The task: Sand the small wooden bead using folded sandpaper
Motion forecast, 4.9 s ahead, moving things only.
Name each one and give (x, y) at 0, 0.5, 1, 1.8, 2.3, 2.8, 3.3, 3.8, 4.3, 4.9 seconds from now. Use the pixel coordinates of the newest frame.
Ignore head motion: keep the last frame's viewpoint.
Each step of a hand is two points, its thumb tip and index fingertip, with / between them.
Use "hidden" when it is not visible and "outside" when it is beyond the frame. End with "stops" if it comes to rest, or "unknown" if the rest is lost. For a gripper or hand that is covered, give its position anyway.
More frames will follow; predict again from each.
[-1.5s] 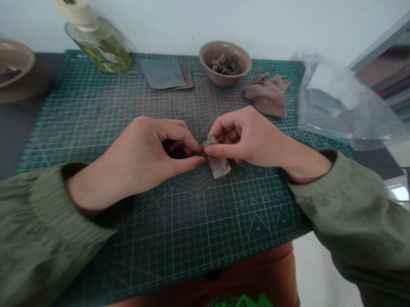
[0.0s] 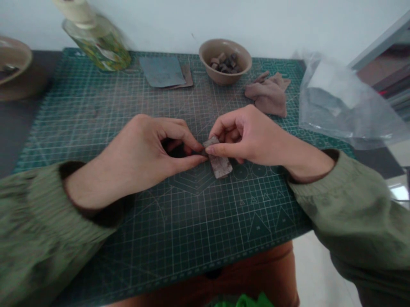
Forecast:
folded gray sandpaper strip: (218, 159) (218, 153) (226, 132) (225, 127) (227, 127) (224, 138) (224, 157) (224, 156) (219, 161) (218, 161)
right hand: (201, 157)/(214, 148) (202, 155)/(215, 146) (208, 130)/(228, 124) (211, 123)/(229, 117) (208, 120)/(228, 118) (205, 136)/(224, 129) (206, 155)/(220, 151) (207, 155)/(222, 150) (204, 161)/(215, 153) (202, 162)/(217, 153)

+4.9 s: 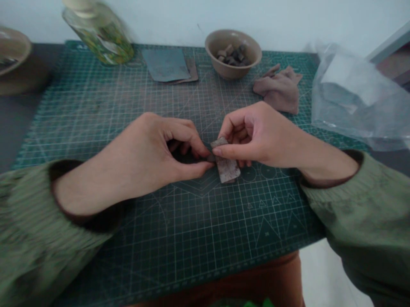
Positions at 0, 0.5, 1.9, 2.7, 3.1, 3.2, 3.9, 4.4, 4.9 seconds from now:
folded gray sandpaper strip: (225, 161) (225, 160) (223, 162) (223, 161) (222, 156) (223, 162) (225, 160) (227, 160) (231, 153)
right hand: (208, 162)/(224, 153) (211, 163)/(223, 155) (207, 162)/(220, 152) (205, 162)/(220, 151) (207, 161)/(220, 152) (206, 162)/(220, 152) (209, 162)/(221, 153) (209, 160)/(223, 152) (216, 151)/(228, 145)

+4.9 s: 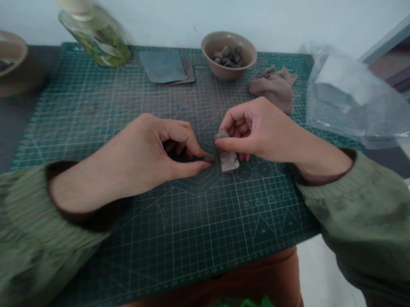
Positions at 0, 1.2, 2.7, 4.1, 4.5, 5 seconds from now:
folded gray sandpaper strip: (227, 153) (228, 148) (221, 160) stops
small dark wooden bead: (209, 159) (218, 181) (209, 158) stops
left hand: (207, 164)/(200, 164) (213, 180)/(225, 181) (209, 162)/(209, 163) (207, 162)/(207, 164) stops
right hand: (212, 151)/(224, 145) (209, 147)/(225, 139) (205, 159)/(218, 150) stops

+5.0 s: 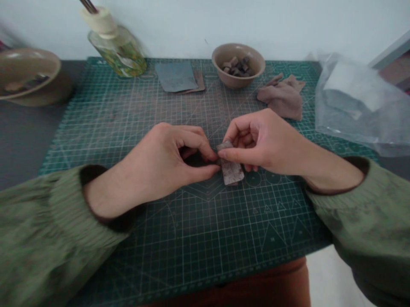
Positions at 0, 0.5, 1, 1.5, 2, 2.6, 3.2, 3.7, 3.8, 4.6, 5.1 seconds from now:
folded gray sandpaper strip: (231, 165) (230, 164) (231, 166) (231, 164) (230, 165) (230, 165) (230, 166) (230, 163) (229, 164) (236, 166) (242, 146)
left hand: (217, 167)/(214, 169) (216, 167)/(213, 169) (217, 167)/(213, 169) (217, 167)/(213, 169) (217, 167)/(213, 169) (216, 167)/(212, 169) (216, 166)/(212, 168) (216, 166)/(212, 168) (217, 166)/(211, 168) (218, 167)/(214, 168) (223, 167)/(227, 167)
right hand: (214, 166)/(228, 156) (215, 166)/(227, 157) (214, 164)/(228, 155) (215, 166)/(228, 156) (215, 165)/(228, 156) (216, 165)/(227, 157) (215, 165)/(227, 156) (213, 164)/(228, 156) (213, 163)/(228, 156) (216, 166)/(231, 158) (221, 146)/(241, 137)

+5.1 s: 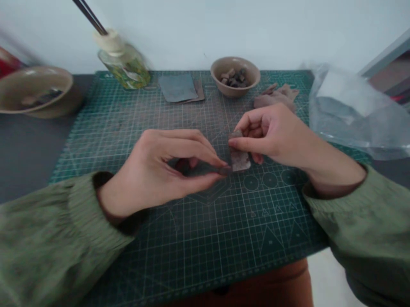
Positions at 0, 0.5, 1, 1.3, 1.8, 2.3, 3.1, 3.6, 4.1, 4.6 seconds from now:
folded gray sandpaper strip: (240, 153) (246, 170) (248, 174) (242, 174) (232, 176) (232, 175) (240, 174) (237, 178) (232, 180) (231, 177)
small dark wooden bead: (225, 171) (227, 188) (224, 182) (220, 175) (219, 175) (219, 174) (223, 172) (221, 175) stops
left hand: (223, 173)/(226, 173) (225, 189)/(230, 187) (219, 181)/(223, 182) (219, 179)/(208, 183) (215, 181)/(208, 183) (216, 181)/(208, 182) (217, 177)/(217, 175) (217, 178)/(215, 179) stops
right hand: (221, 152)/(239, 144) (230, 174)/(238, 158) (233, 178)/(239, 162) (229, 178)/(234, 167) (218, 179)/(225, 170) (219, 180)/(227, 170) (223, 178)/(233, 167) (221, 181)/(230, 171) (218, 181)/(226, 172) (216, 178)/(226, 169)

